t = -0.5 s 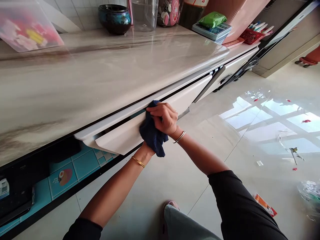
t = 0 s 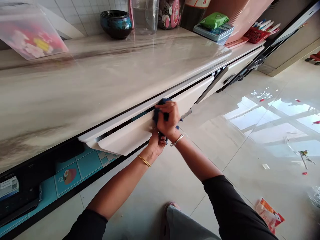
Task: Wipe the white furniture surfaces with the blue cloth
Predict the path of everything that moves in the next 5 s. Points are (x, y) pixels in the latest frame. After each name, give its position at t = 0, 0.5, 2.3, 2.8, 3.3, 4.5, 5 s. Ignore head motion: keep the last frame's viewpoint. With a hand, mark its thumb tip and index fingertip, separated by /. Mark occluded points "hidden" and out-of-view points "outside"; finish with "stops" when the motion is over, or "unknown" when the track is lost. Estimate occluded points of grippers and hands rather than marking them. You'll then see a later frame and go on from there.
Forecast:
dark blue cloth: (161, 116) (159, 120) (127, 146) (128, 154) (99, 202) (106, 185) (127, 182)
white drawer with dark handle: (160, 119) (155, 123) (153, 116) (151, 116) stops
left hand: (160, 127)/(161, 129) (160, 125)/(162, 127) (144, 133)/(146, 129) unknown
right hand: (162, 110)/(160, 113) (158, 112)/(157, 115) (99, 168)/(100, 168) (103, 175)/(107, 172) (114, 178)/(116, 178) (111, 179)/(111, 181) (125, 188)/(120, 194)

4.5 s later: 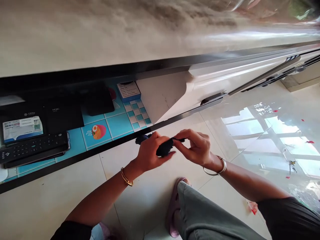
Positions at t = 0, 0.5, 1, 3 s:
dark blue cloth: (162, 145) (178, 148) (148, 126) (157, 127)
left hand: (170, 151)/(167, 137) (154, 143)/(162, 137) (152, 109)/(152, 115) (164, 114)/(155, 116)
right hand: (173, 139)/(177, 140) (196, 151)/(202, 153) (146, 150)/(151, 150) (147, 154)/(154, 154)

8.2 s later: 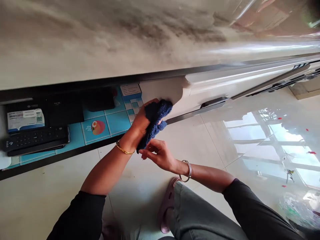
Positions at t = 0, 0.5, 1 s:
dark blue cloth: (155, 121) (152, 126) (159, 114)

